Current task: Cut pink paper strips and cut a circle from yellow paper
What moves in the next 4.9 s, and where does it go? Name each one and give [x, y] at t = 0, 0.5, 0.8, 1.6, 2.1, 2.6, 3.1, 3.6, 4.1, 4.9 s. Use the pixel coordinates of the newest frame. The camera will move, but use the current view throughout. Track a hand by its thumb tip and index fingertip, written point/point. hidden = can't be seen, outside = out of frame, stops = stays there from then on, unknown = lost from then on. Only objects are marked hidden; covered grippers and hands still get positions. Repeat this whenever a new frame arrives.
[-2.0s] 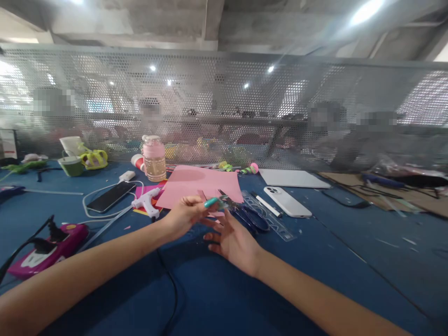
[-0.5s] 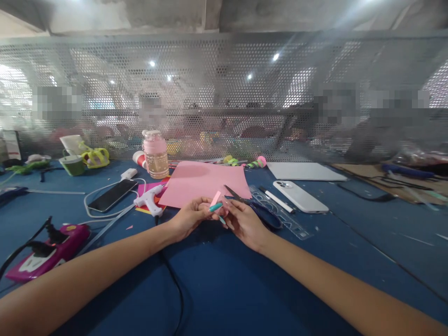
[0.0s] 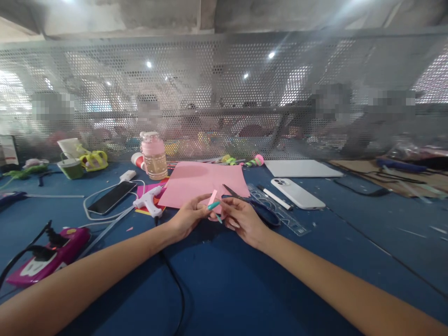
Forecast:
narrow pink paper strip: [212, 200] [212, 206] [211, 213] [216, 211] [219, 209] [220, 211] [220, 210] [218, 206] [220, 210] [220, 213]
left hand: [217, 209]/[219, 194] [221, 215]/[225, 206] [225, 222]/[226, 213] [215, 203]/[222, 202] [223, 210]/[226, 200] [225, 221]/[226, 207] [224, 217]/[223, 205] [219, 210]/[219, 201] [221, 213]/[221, 203] [225, 219]/[219, 198]
right hand: [221, 204]/[221, 204] [218, 218]/[215, 215] [221, 210]/[221, 221] [222, 206]/[221, 212] [223, 206]/[233, 194] [219, 209]/[225, 202] [221, 210]/[222, 204] [222, 207]/[224, 206] [223, 203]/[227, 208] [218, 209]/[222, 211]

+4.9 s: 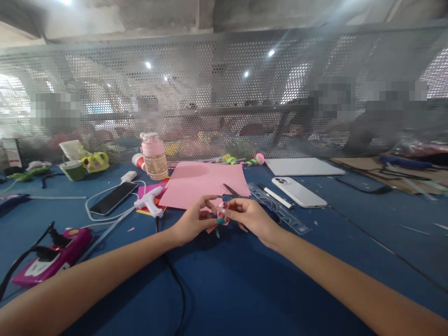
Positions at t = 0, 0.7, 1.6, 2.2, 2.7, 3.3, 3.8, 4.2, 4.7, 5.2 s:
narrow pink paper strip: [221, 212] [220, 213] [220, 215] [224, 224] [224, 226] [225, 213] [228, 212] [225, 210] stops
left hand: [225, 219]/[219, 197] [227, 222]/[224, 207] [223, 220]/[222, 208] [224, 230]/[225, 216] [225, 230]/[225, 217] [224, 219]/[227, 208] [224, 221]/[226, 214] [222, 219]/[218, 196] [221, 218]/[218, 195] [219, 216]/[214, 200]
right hand: [218, 208]/[222, 210] [219, 206]/[223, 212] [229, 211]/[223, 209] [232, 222]/[228, 220] [233, 224]/[227, 220] [231, 211]/[229, 209] [232, 207]/[231, 206] [232, 204]/[234, 204] stops

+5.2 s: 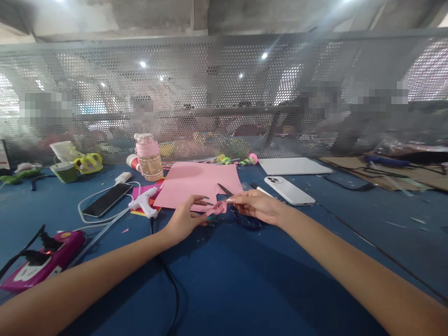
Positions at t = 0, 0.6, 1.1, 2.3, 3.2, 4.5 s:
narrow pink paper strip: [219, 207] [214, 216] [216, 215] [206, 213] [195, 216] [206, 205]
left hand: [213, 215]/[208, 200] [202, 211]/[209, 209] [202, 204]/[207, 204] [198, 193]/[201, 194] [208, 205]/[209, 205] [207, 199]/[208, 200]
right hand: [228, 202]/[228, 201] [221, 208]/[221, 208] [217, 213]/[215, 213] [214, 211]/[212, 213] [213, 208]/[212, 208] [216, 205]/[216, 205]

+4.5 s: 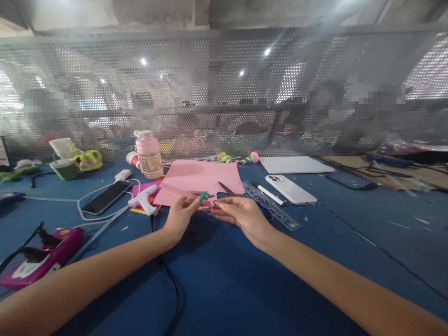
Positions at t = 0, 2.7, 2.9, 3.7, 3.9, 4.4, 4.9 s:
narrow pink paper strip: [206, 203] [190, 204] [189, 206] [200, 216] [200, 217] [197, 214] [210, 209]
left hand: [207, 197]/[208, 199] [207, 198]/[204, 204] [206, 197]/[204, 203] [212, 202]/[212, 205] [213, 203]/[212, 207] [211, 205]/[213, 209] [210, 204]/[208, 212]

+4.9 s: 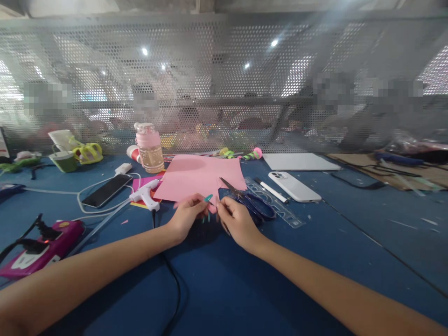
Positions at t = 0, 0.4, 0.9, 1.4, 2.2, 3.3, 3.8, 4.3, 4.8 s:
narrow pink paper strip: [211, 204] [215, 204] [215, 219] [217, 223] [215, 210] [216, 208] [218, 204] [215, 214] [214, 213]
left hand: [210, 199]/[209, 208] [202, 190]/[204, 209] [219, 219]/[211, 211] [219, 224]/[211, 229] [214, 205]/[213, 225] [218, 210]/[212, 223] [220, 204]/[216, 226] [213, 208]/[208, 223] [214, 206]/[207, 220]
right hand: [215, 202]/[222, 216] [219, 194]/[228, 214] [212, 218]/[223, 221] [208, 215]/[221, 227] [219, 205]/[223, 222] [216, 204]/[225, 223] [218, 203]/[223, 222] [214, 206]/[223, 225] [215, 209]/[221, 227]

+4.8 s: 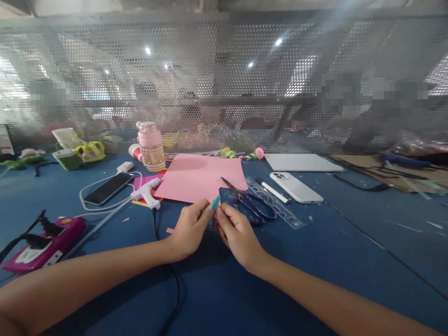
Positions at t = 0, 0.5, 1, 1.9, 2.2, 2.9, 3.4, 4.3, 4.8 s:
narrow pink paper strip: [214, 212] [213, 209] [214, 212] [213, 208] [213, 208] [220, 217] [221, 219] [213, 213] [213, 214]
left hand: [214, 205]/[208, 219] [210, 200]/[210, 218] [214, 205]/[210, 220] [219, 209]/[213, 223] [218, 210]/[211, 226] [230, 222]/[223, 228] [216, 207]/[214, 223] [211, 205]/[207, 218] [213, 204]/[210, 215]
right hand: [215, 208]/[221, 226] [215, 207]/[220, 225] [216, 208]/[221, 227] [215, 210]/[218, 226] [215, 212]/[217, 226] [214, 216]/[224, 225] [222, 200]/[222, 218] [213, 210]/[219, 225] [214, 210]/[221, 228]

